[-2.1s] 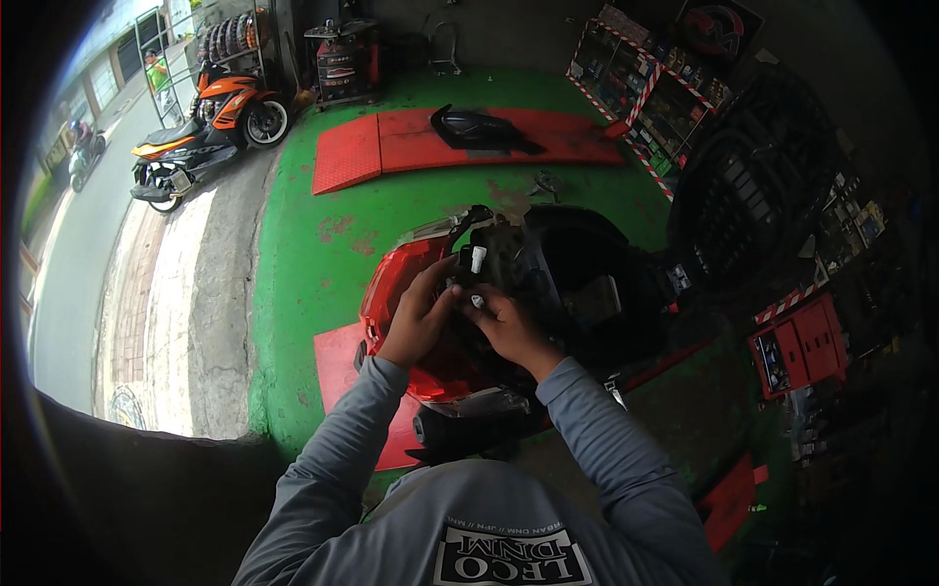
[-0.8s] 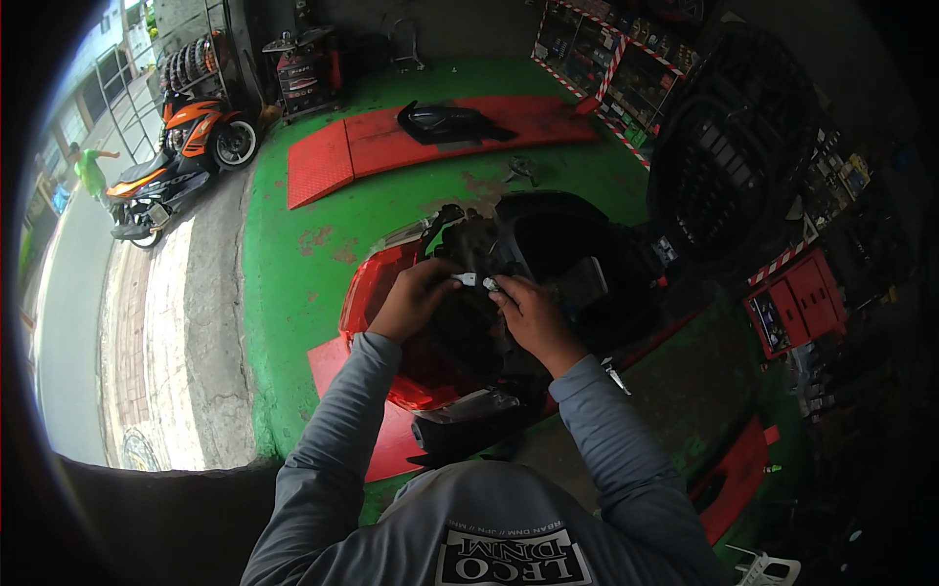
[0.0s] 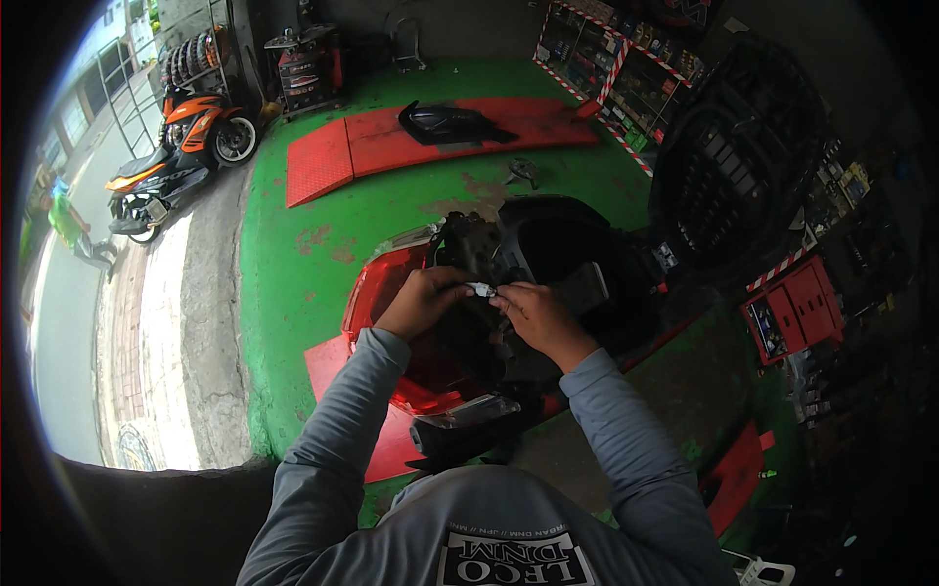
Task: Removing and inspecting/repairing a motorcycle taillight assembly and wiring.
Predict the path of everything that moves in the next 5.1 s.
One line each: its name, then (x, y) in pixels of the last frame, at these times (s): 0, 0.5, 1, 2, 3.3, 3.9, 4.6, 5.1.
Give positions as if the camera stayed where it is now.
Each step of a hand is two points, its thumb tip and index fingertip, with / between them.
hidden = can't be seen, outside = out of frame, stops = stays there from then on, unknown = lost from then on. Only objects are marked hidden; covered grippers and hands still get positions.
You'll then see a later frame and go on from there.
red taillight assembly: (393, 325) (393, 325) (393, 325) (384, 332) (374, 317) (383, 326) (378, 328) (388, 333)
reddish-brown wire connector: hidden hidden (482, 350) (451, 366) hidden hidden hidden hidden
left hand: (469, 294)/(473, 280) (465, 294)/(469, 281) (449, 303)/(459, 275) (398, 283)/(392, 256) (397, 302)/(356, 227) (404, 316)/(373, 228) (393, 305)/(363, 223) (419, 291)/(386, 222)
right hand: (499, 302)/(500, 299) (487, 300)/(491, 297) (493, 363)/(494, 347) (459, 373)/(464, 366) (442, 351)/(435, 343) (447, 384)/(427, 358) (444, 349)/(448, 322) (472, 347)/(462, 332)

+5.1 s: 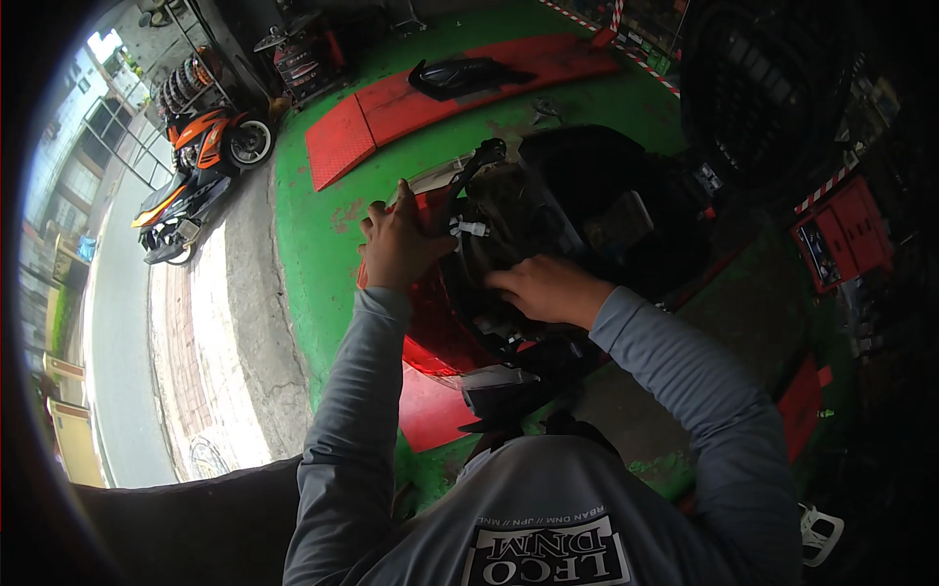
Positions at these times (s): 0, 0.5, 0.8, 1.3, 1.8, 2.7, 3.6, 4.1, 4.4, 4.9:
red taillight assembly: (418, 297) (418, 304) (415, 288) (415, 288) (415, 288) (415, 288) (415, 288) (415, 288) (419, 285) (392, 301)
reddish-brown wire connector: hidden (504, 276) (502, 273) (510, 259) (513, 263) (509, 259) (509, 270) (506, 267) (493, 277) (490, 307)
left hand: (444, 248)/(397, 184) (458, 250)/(438, 206) (489, 287)/(497, 264) (487, 265)/(493, 250) (498, 277)/(506, 259) (497, 273)/(507, 255) (499, 280)/(508, 265) (412, 297)/(355, 270) (430, 342)/(418, 323) (386, 377)/(404, 348)
right hand: (508, 300)/(495, 284) (500, 286)/(509, 271) (492, 289)/(502, 262) (531, 271)/(524, 254) (533, 260)/(528, 259) (517, 264)/(514, 254) (523, 282)/(512, 262) (519, 274)/(509, 264) (506, 289)/(494, 273) (505, 315)/(505, 307)

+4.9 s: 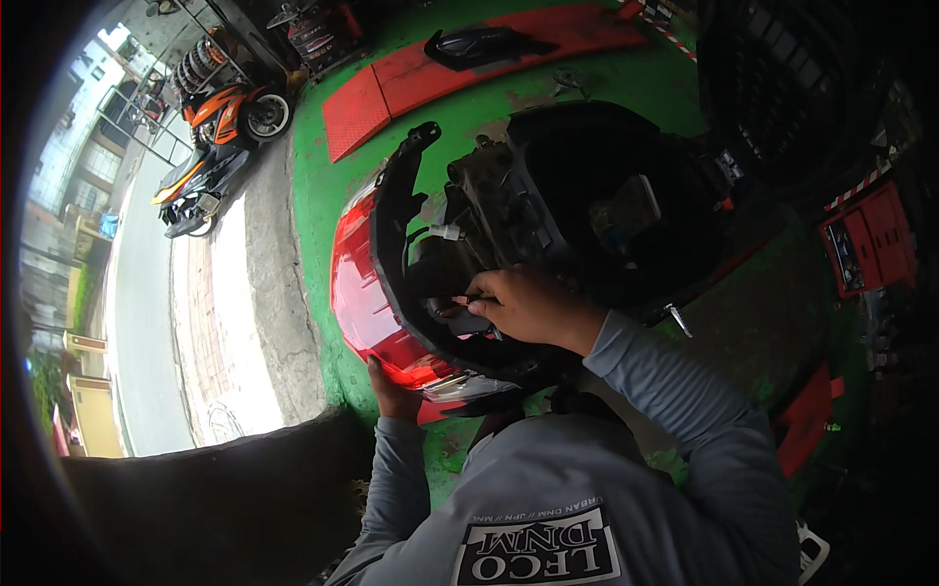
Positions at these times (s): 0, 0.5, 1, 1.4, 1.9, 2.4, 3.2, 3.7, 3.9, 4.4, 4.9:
red taillight assembly: (374, 286) (349, 290) (361, 290) (355, 278) (343, 277) (341, 273) (341, 282) (357, 276) stops
reddish-brown wire connector: (462, 300) (452, 310) (449, 328) (453, 324) (453, 320) hidden hidden hidden hidden hidden hidden
left hand: (365, 359)/(389, 330) (364, 377)/(385, 335) (376, 378)/(399, 334) (375, 377)/(399, 330) (372, 386)/(389, 339) (372, 387)/(385, 344) (360, 391)/(376, 356) (371, 385)/(389, 352) (365, 376)/(388, 347) (343, 360)/(372, 338) (343, 364)/(376, 342)
right hand: (476, 310)/(479, 301) (466, 334)/(460, 320) (461, 339)/(453, 320) (467, 337)/(459, 326) (472, 330)/(461, 325) (473, 332)/(472, 332) (472, 328)/(480, 334) (482, 327)/(489, 328) (485, 323)/(498, 323) (477, 322)/(483, 317) (471, 319)/(484, 319)

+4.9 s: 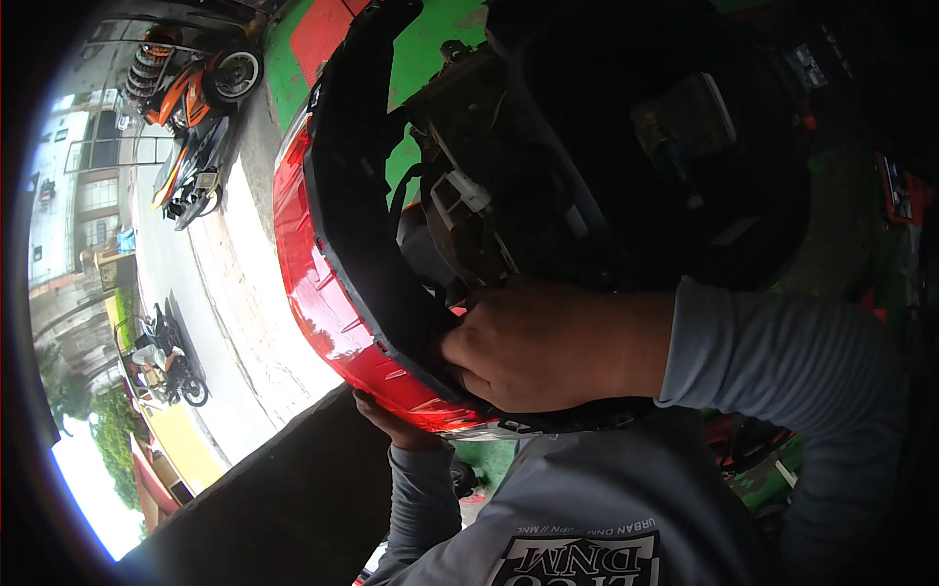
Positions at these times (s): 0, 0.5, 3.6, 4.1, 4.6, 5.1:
red taillight assembly: (340, 278) (336, 287) hidden (347, 300) (341, 300) (336, 300)
right hand: (473, 373)/(492, 362) (457, 371)/(470, 347) (460, 375)/(477, 369) (470, 364)/(485, 358) (453, 371)/(482, 371) (462, 371)/(472, 368)

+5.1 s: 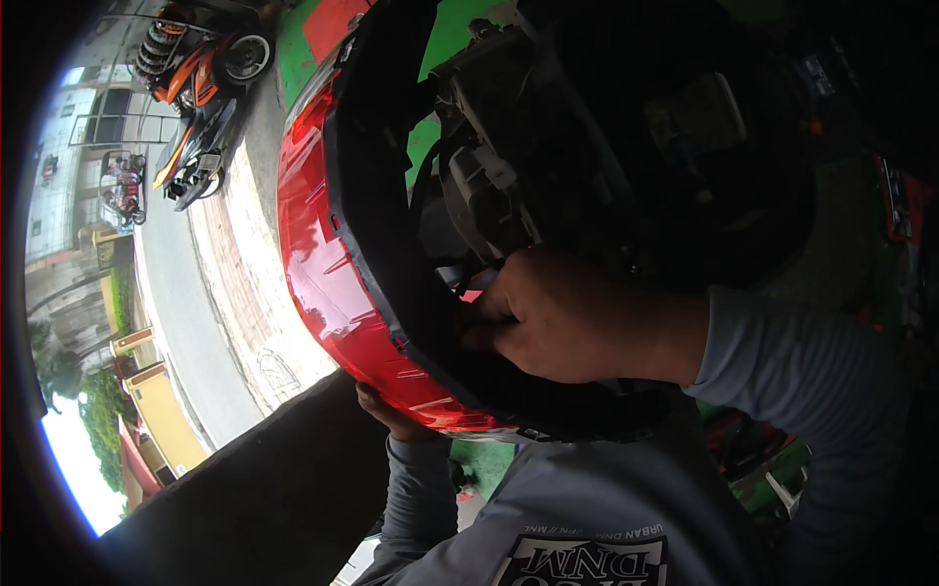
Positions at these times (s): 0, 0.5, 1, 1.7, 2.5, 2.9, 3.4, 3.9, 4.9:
red taillight assembly: (343, 271) (334, 247) (339, 260) (346, 250) (369, 246) stops
white wire connector socket: (494, 167) (494, 167) (494, 167) (494, 167) (485, 200) (462, 226) (434, 260) (440, 236) (434, 226)
small white wire plug: (505, 179) (505, 179) (505, 179) (505, 179) (490, 220) (468, 249) (441, 285) (448, 257) (439, 250)
left hand: (349, 389)/(381, 331) (330, 366)/(375, 310) (347, 375)/(378, 322) (342, 377)/(381, 315) (371, 361)/(397, 310) (369, 360)/(398, 308) (371, 347)/(396, 308) (368, 359)/(401, 305) (373, 365)/(401, 309)
right hand: (483, 339)/(490, 339) (477, 297)/(480, 302) (476, 323)/(493, 320) (490, 288)/(478, 256) (467, 255)/(477, 238) (426, 242)/(417, 183) (443, 294)/(429, 245) (447, 264)/(437, 238) (438, 251)/(420, 216)

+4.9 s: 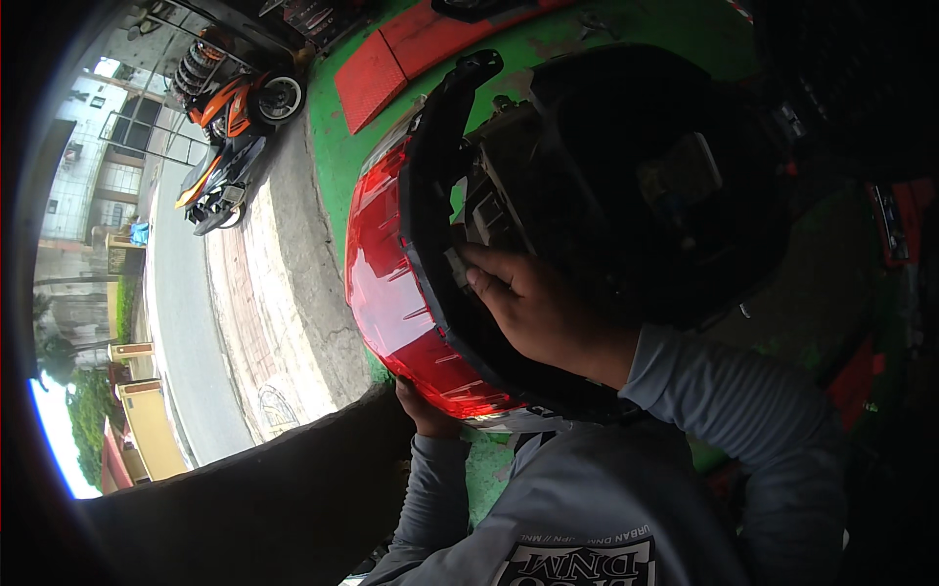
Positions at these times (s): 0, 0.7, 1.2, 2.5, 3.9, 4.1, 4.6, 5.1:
red taillight assembly: (399, 286) (407, 288) (411, 284) (409, 288) (404, 300) (400, 294) (413, 257) (417, 251)
white wire connector socket: (458, 265) (469, 263) (466, 268) (477, 269) hidden hidden hidden hidden
small white wire plug: (464, 278) (476, 277) (475, 284) (483, 282) hidden hidden hidden hidden
left hand: (393, 383)/(420, 341) (396, 389)/(425, 344) (396, 383)/(429, 340) (405, 391)/(430, 340) (410, 393)/(430, 349) (405, 382)/(421, 342) (398, 328)/(413, 295) (395, 316)/(407, 282)
right hand: (465, 276)/(451, 251) (475, 280)/(458, 261) (480, 305)/(468, 261) (493, 301)/(479, 257) (520, 265)/(501, 248) (582, 248)/(557, 244) (703, 321)/(679, 312) (635, 379)/(627, 384)

